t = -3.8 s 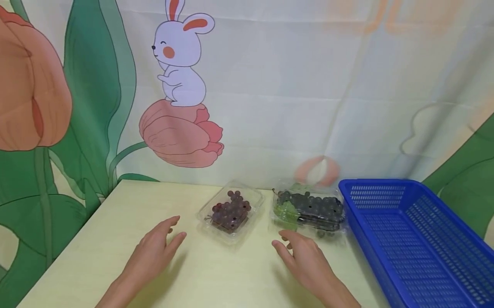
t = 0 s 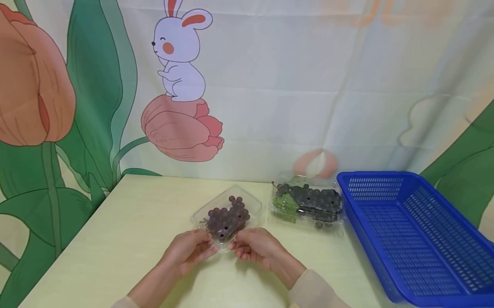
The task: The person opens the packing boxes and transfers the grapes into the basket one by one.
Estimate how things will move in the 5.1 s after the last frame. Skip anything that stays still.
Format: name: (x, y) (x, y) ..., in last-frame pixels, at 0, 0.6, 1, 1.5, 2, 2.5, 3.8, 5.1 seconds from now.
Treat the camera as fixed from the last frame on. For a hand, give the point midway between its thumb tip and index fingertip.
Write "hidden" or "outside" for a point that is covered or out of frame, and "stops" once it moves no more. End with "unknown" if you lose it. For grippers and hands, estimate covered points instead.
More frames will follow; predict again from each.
clear plastic clamshell box of red grapes: (227, 218) (223, 228) (224, 230) (224, 233) (225, 233) (227, 235) (234, 242) (238, 250)
left hand: (210, 227) (202, 234) (200, 235) (199, 237) (198, 238) (199, 238) (200, 243) (202, 251)
right hand: (230, 232) (237, 231) (242, 229) (247, 228) (252, 227) (257, 224) (261, 242) (264, 255)

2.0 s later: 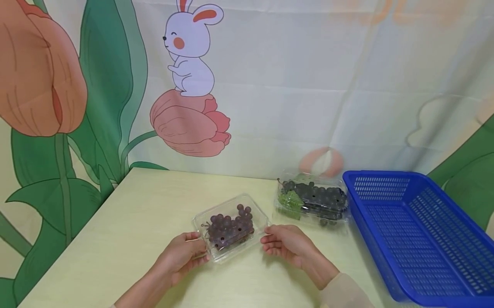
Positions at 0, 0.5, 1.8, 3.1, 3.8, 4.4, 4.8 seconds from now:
clear plastic clamshell box of red grapes: (231, 228) (233, 230) (239, 236) (243, 245) (244, 251) (241, 258) (239, 263)
left hand: (204, 232) (205, 232) (206, 236) (208, 245) (207, 251) (205, 258) (201, 263)
right hand: (257, 223) (262, 220) (265, 238) (268, 251) (269, 258) (269, 267) (266, 273)

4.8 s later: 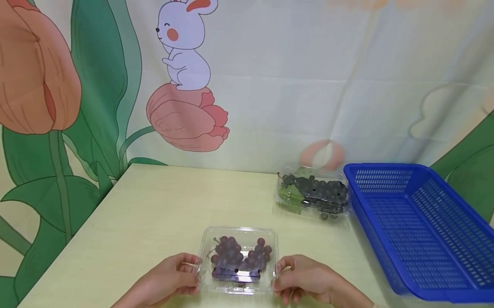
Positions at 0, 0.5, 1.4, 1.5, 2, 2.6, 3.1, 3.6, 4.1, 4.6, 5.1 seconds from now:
right hand: (266, 268) (264, 272) (263, 266) (264, 265) (264, 265) (246, 263) (224, 261) (209, 262) (200, 262) (197, 266) (190, 270)

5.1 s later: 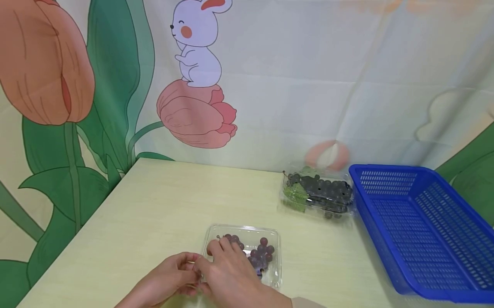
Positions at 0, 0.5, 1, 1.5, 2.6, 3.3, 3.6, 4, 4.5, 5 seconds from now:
right hand: (198, 262) (200, 261) (198, 262) (202, 263) (203, 257) (204, 254) (203, 253) (204, 254) (217, 253) (229, 262)

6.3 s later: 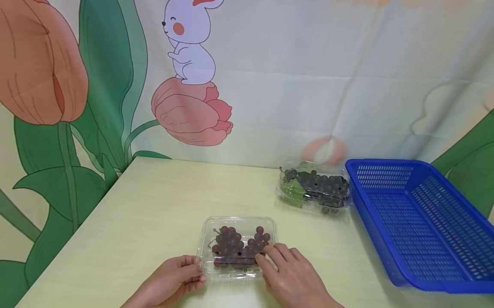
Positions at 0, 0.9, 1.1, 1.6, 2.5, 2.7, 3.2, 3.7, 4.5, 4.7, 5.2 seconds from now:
clear plastic clamshell box of red grapes: (237, 248) (235, 248) (236, 247) (235, 247) (234, 244) (233, 243) (234, 238) (235, 235) (237, 234) stops
left hand: (203, 256) (203, 256) (203, 256) (204, 257) (203, 255) (203, 254) (215, 254) (229, 248) (239, 247) (244, 247) (243, 244)
right hand: (255, 253) (264, 248) (262, 249) (260, 245) (261, 242) (260, 241) (258, 240) (258, 238) (258, 239) (258, 242) (254, 240)

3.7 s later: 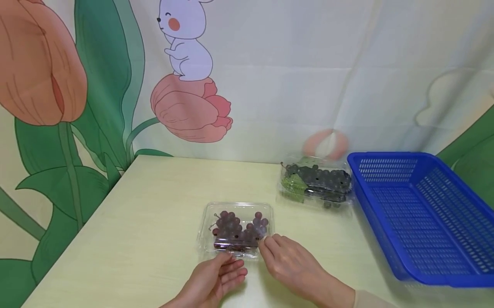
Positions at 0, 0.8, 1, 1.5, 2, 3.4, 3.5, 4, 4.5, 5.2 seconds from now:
left hand: (230, 244) (240, 243) (245, 243) (244, 240) (247, 241) (248, 242) (247, 242) (243, 240) (244, 242) (244, 244)
right hand: (259, 234) (259, 235) (258, 237) (254, 236) (253, 237) (256, 229) (258, 227) (260, 227) (261, 211) (259, 185)

